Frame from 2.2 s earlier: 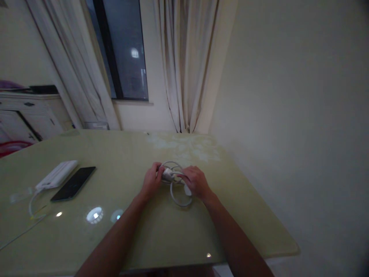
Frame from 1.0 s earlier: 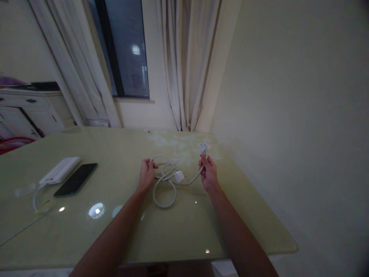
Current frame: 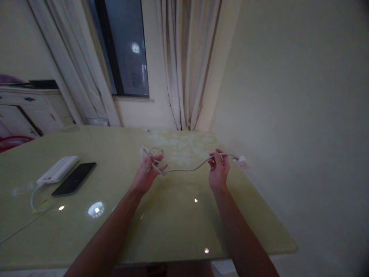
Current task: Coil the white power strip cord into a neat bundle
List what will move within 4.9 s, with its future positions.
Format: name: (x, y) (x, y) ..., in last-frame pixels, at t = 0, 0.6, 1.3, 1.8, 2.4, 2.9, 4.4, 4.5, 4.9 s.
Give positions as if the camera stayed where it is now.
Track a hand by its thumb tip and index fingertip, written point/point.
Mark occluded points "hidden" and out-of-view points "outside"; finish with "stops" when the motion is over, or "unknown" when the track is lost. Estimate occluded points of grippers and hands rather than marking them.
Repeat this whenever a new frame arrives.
white power strip with cord: (242, 162) (208, 177) (166, 215) (187, 209) (189, 196) (178, 169) (163, 170) (163, 167) (151, 164)
left hand: (153, 157)/(157, 160) (161, 160)/(163, 163) (158, 159)/(160, 164) (176, 171)/(176, 174) (164, 163)/(163, 169) (144, 157)/(147, 161) (183, 182)/(187, 169) (180, 178)/(183, 165) (157, 164)/(154, 162)
right hand: (214, 153)/(219, 149) (177, 169)/(180, 170) (175, 180)/(174, 183) (170, 181)/(171, 178) (179, 170)/(173, 174) (177, 174)/(177, 171) (171, 183)/(170, 177) (171, 183)/(170, 177) (190, 168)/(190, 166)

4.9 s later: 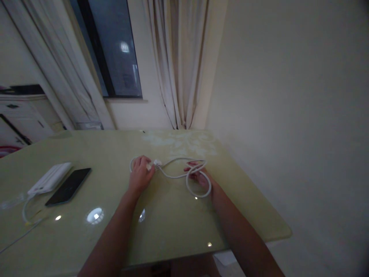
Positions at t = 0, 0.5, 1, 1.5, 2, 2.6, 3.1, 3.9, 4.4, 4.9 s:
white power strip with cord: (148, 165) (122, 159) (120, 161) (130, 154) (159, 156) (164, 154) stops
left hand: (154, 165)/(151, 162) (118, 158)/(113, 156) (124, 159)/(113, 159) (135, 155)/(127, 153) (158, 163)/(160, 156) (160, 171)/(166, 170) (160, 173)/(165, 173) (170, 170)/(165, 178) (176, 179)/(167, 180) (166, 171)/(170, 164)
right hand: (187, 166)/(188, 164) (204, 155)/(198, 158) (205, 156)/(203, 158) (203, 158)/(202, 161) (201, 158)/(201, 161) (200, 157)/(200, 159) (204, 155)/(203, 156) (200, 156)/(198, 162) (197, 162)/(198, 169) (171, 179)/(176, 177)

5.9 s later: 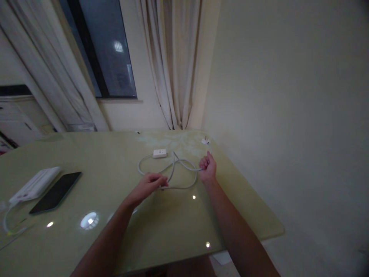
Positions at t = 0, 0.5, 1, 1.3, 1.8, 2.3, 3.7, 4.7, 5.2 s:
white power strip with cord: (160, 153) (160, 153) (160, 153) (159, 153) (160, 153) (159, 153) (148, 157) (145, 156) (140, 154)
left hand: (166, 175)/(167, 184) (179, 208)/(171, 185) (134, 162)/(130, 166) (137, 161)/(133, 165) (151, 170)/(149, 167) (139, 163)/(138, 159) (123, 170)/(128, 163) (115, 154)/(121, 161) (163, 131)/(162, 131)

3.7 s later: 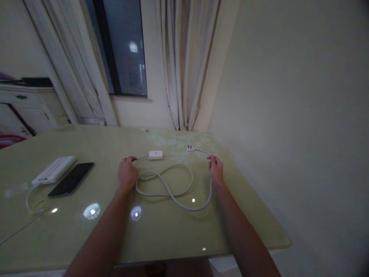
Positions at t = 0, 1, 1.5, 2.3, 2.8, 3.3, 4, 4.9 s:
white power strip with cord: (156, 155) (155, 154) (153, 151) (160, 151) (157, 151) (157, 152) (157, 152) (162, 148)
left hand: (132, 166)/(136, 159) (128, 149)/(132, 156) (176, 131)/(174, 131) (166, 136)/(169, 137) (80, 117)/(90, 121) (75, 120)/(80, 120) (154, 134)/(156, 131) (164, 148)/(167, 152)
right hand: (211, 154)/(207, 159) (187, 160)/(182, 160) (176, 139)/(170, 132) (169, 153)/(169, 159) (165, 150)/(166, 151) (178, 142)/(179, 146) (177, 130)/(170, 136) (167, 140)/(165, 153)

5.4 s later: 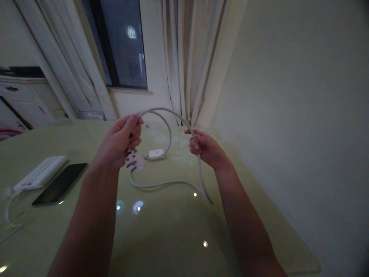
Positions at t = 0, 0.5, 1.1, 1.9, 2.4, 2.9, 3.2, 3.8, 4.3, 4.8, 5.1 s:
white power strip with cord: (156, 155) (165, 154) (175, 152) (167, 152) (200, 166) (227, 170) (176, 162) (183, 154) (200, 179) (213, 167) (220, 166)
left hand: (141, 114)/(142, 124) (53, 96)/(67, 119) (174, 142)/(170, 152) (166, 133)/(163, 145) unknown
right hand: (195, 134)/(186, 133) (186, 139)/(186, 144) (163, 154)/(175, 150) (172, 143)/(177, 141) (192, 132)/(194, 137) (169, 152)/(179, 158) (175, 139)/(175, 138) (172, 146)/(174, 143) (176, 155)/(174, 150) (204, 148)/(205, 153) (220, 151)/(223, 153)

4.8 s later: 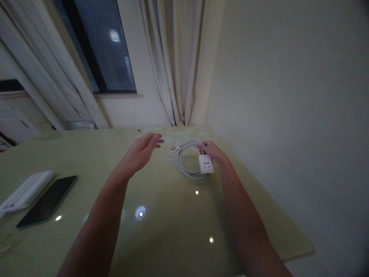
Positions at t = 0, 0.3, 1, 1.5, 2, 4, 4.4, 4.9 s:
white power strip with cord: (206, 164) (214, 161) (221, 159) (220, 154) (220, 154) (225, 164) (214, 165) (173, 182)
left hand: (160, 136)/(163, 138) (165, 137)/(168, 141) (149, 160)/(154, 165) (166, 172)/(166, 179) (171, 177)/(168, 189) (177, 180)/(176, 189) (172, 176)/(177, 177) (178, 183)/(177, 169)
right hand: (196, 146)/(198, 151) (213, 147)/(216, 148) (197, 159)/(197, 154) (180, 161)/(180, 159) (175, 174)/(173, 174) (214, 156)/(217, 156) (204, 143)/(210, 147) (174, 162)/(179, 161)

